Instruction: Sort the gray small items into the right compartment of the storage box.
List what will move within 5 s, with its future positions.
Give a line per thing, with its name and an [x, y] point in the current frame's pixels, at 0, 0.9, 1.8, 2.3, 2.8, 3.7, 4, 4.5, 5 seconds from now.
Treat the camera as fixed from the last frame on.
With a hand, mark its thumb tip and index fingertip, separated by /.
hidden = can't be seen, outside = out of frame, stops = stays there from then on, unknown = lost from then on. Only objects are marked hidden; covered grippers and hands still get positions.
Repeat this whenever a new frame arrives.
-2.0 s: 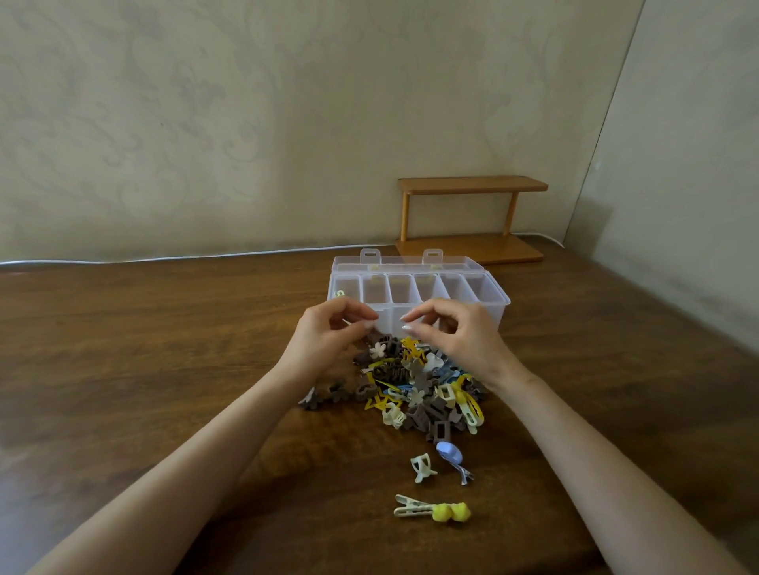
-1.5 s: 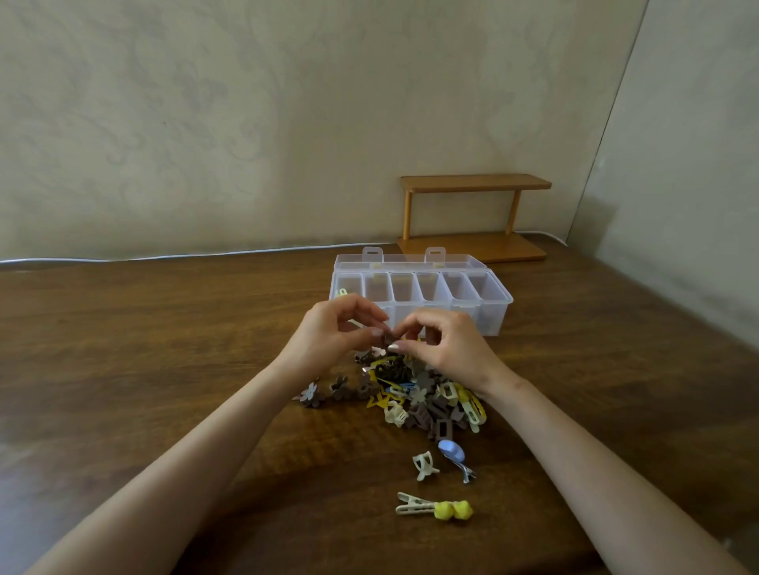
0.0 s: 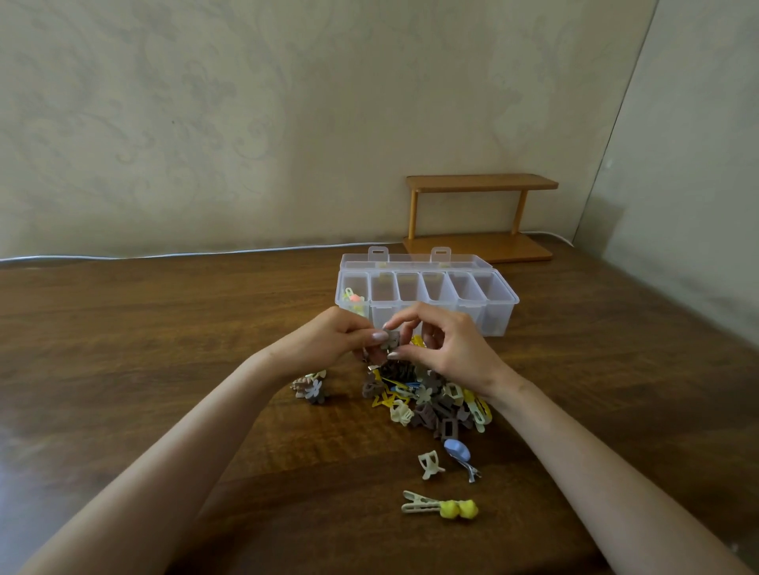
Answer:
gray flower hair clip: [390, 340] [493, 292] hidden hidden hidden hidden hidden hidden hidden
gray flower hair clip: [315, 392] [315, 392] [336, 367] [388, 330] [418, 318] hidden hidden hidden hidden
left hand: [388, 332]/[389, 353] [333, 361]/[334, 357] [349, 363]/[345, 360] [384, 321]/[381, 323] [392, 326]/[399, 331] [408, 342]/[411, 341] [475, 374]/[457, 362] [503, 387]/[481, 362] [472, 345]/[470, 322]
right hand: [391, 354]/[386, 327] [504, 286]/[507, 280] [507, 277]/[499, 275] [437, 309]/[433, 302] [416, 328]/[417, 312] [493, 279]/[488, 270] [481, 281]/[472, 277] [497, 303]/[490, 299] [484, 304]/[478, 296]

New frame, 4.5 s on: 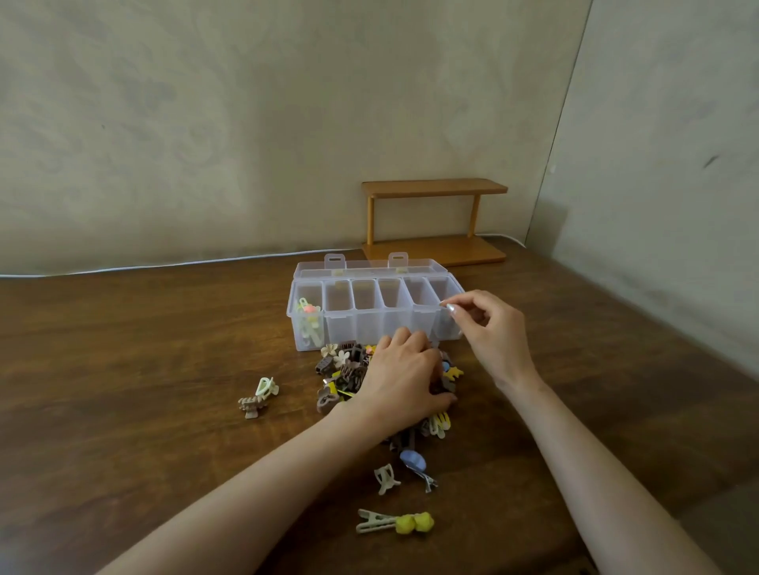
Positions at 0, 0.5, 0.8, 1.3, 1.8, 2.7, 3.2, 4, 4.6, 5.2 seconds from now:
gray flower hair clip: hidden [415, 343] [429, 323] [458, 291] [452, 301] hidden hidden hidden hidden hidden
gray flower hair clip: hidden hidden hidden hidden hidden [403, 348] [425, 324] [449, 299] [449, 299] hidden
left hand: [460, 390]/[438, 367] [427, 350]/[425, 328] [426, 330]/[427, 308] [403, 325]/[409, 320] [394, 349]/[402, 344] [408, 351]/[406, 331] [415, 322]/[419, 322] [397, 333]/[404, 327] [401, 339]/[411, 337] [401, 337]/[410, 338]
right hand: [451, 307]/[445, 303] [437, 309]/[432, 301] [433, 318]/[436, 294] [469, 297]/[469, 278] [467, 301]/[460, 291] [446, 319]/[437, 315] [424, 337]/[420, 316] [474, 297]/[469, 280] [483, 317]/[461, 286] [481, 319]/[465, 282]

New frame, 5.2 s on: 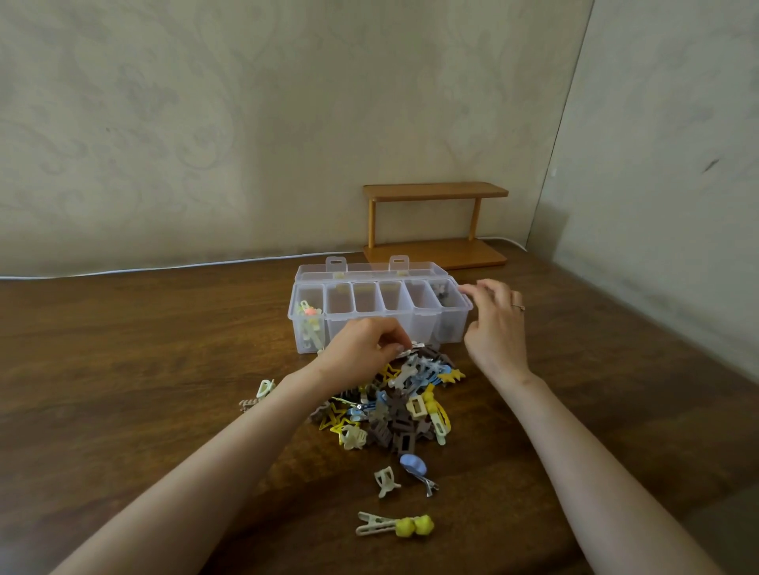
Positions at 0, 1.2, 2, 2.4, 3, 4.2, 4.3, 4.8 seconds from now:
gray-brown hair clip: hidden hidden [428, 348] [467, 292] hidden hidden hidden hidden
left hand: [401, 340]/[411, 341] [389, 380]/[394, 370] [373, 382]/[377, 369] [370, 378]/[379, 362] [350, 380]/[373, 363] [373, 391]/[375, 368] [369, 386]/[374, 366] [328, 351]/[335, 342]
right hand: [482, 322]/[465, 285] [445, 329]/[424, 326] [431, 341]/[427, 338] [474, 291]/[475, 286] [468, 302]/[456, 295] [387, 394]/[383, 390] [386, 387]/[381, 380] [371, 385]/[381, 381]

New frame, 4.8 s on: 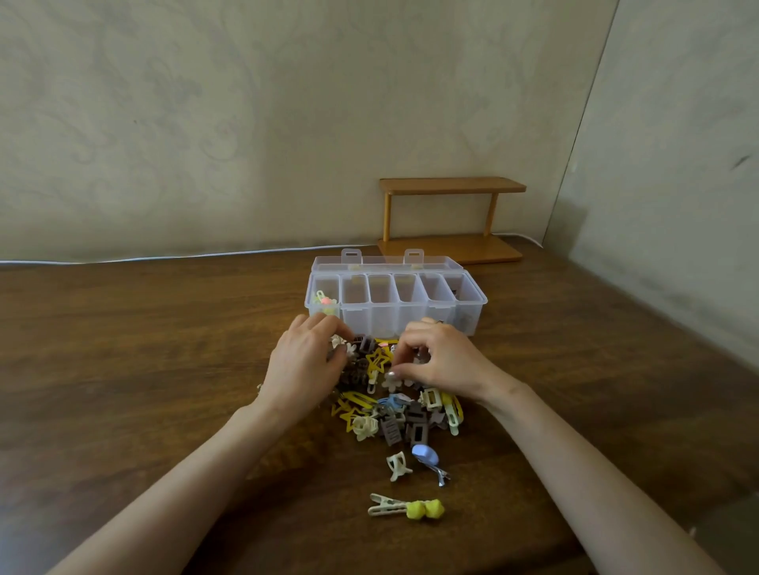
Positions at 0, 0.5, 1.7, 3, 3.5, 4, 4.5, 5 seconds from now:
taupe flower hair clip: [393, 382] [457, 295] [460, 293] hidden hidden hidden hidden hidden
beige flower hair clip: hidden hidden [350, 354] [346, 354] [398, 329] [485, 274] [457, 286] [457, 286]
left hand: [343, 340]/[350, 331] [360, 356]/[357, 343] [327, 353]/[354, 340] [358, 349]/[350, 338] [403, 323]/[386, 319] [355, 324]/[358, 320] [347, 325]/[349, 321] [346, 335]/[339, 325]
right hand: [384, 374]/[395, 371] [463, 293]/[463, 295] [497, 312]/[473, 290] [435, 319]/[418, 324] [397, 339]/[401, 324] [483, 281]/[491, 277] [491, 277]/[484, 273] [474, 304]/[465, 299]

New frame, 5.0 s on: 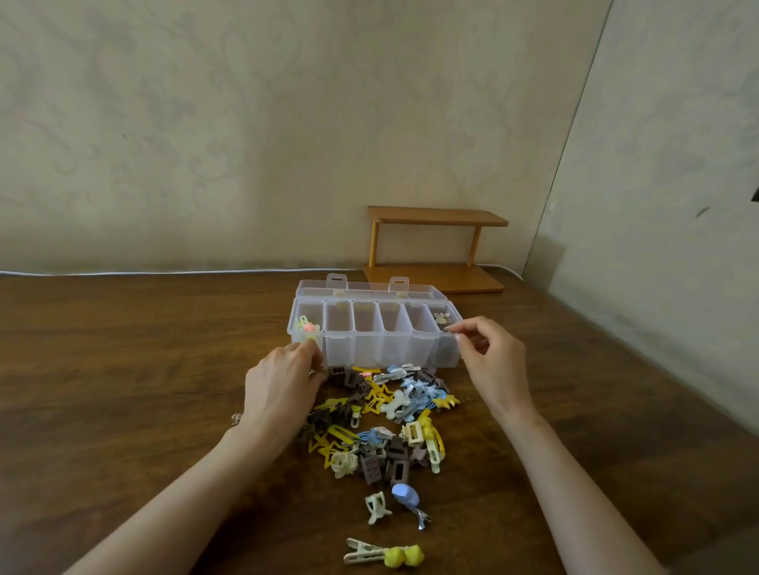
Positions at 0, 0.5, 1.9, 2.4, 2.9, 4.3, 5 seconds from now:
left hand: [328, 363]/[321, 352] [321, 358]/[316, 346] [370, 360]/[377, 354] [379, 369]/[386, 366] [391, 455]/[419, 406] [314, 375]/[327, 373] [299, 413]/[319, 386]
right hand: [457, 336]/[449, 330] [438, 346]/[428, 341] [467, 319]/[449, 316] [482, 334]/[453, 325] [449, 352]/[430, 346] [470, 363]/[436, 361] [443, 378]/[437, 374]

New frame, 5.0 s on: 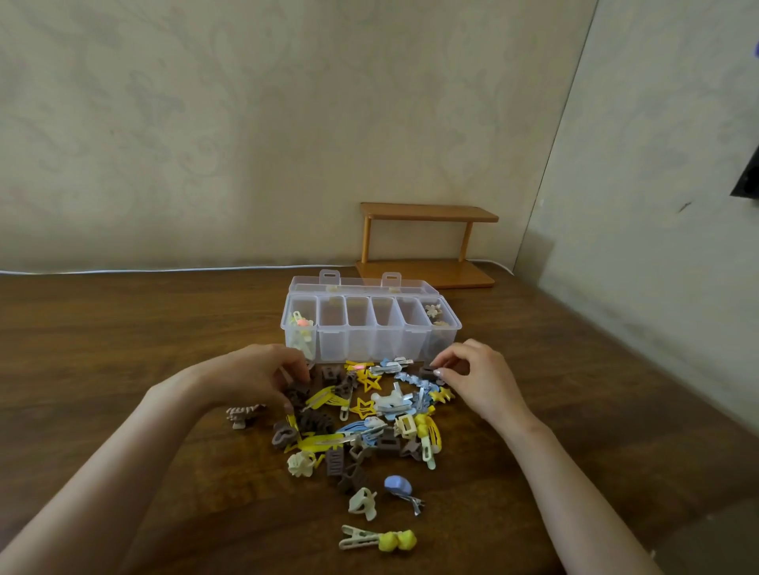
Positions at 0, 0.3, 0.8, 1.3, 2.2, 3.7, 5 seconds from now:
dark brown hair clip: hidden hidden [319, 412] [319, 412] [321, 414] [462, 311] [435, 316]
left hand: [294, 406]/[314, 380] [291, 399]/[311, 381] [279, 378]/[283, 376] [300, 396]/[309, 388] [289, 379]/[294, 375] [347, 386]/[358, 380] [343, 385]/[353, 380]
right hand: [435, 370]/[430, 366] [382, 380]/[377, 379] [329, 401]/[321, 386] [370, 389]/[341, 378] [315, 420]/[306, 397] [459, 319]/[455, 302] [452, 309]/[431, 317]

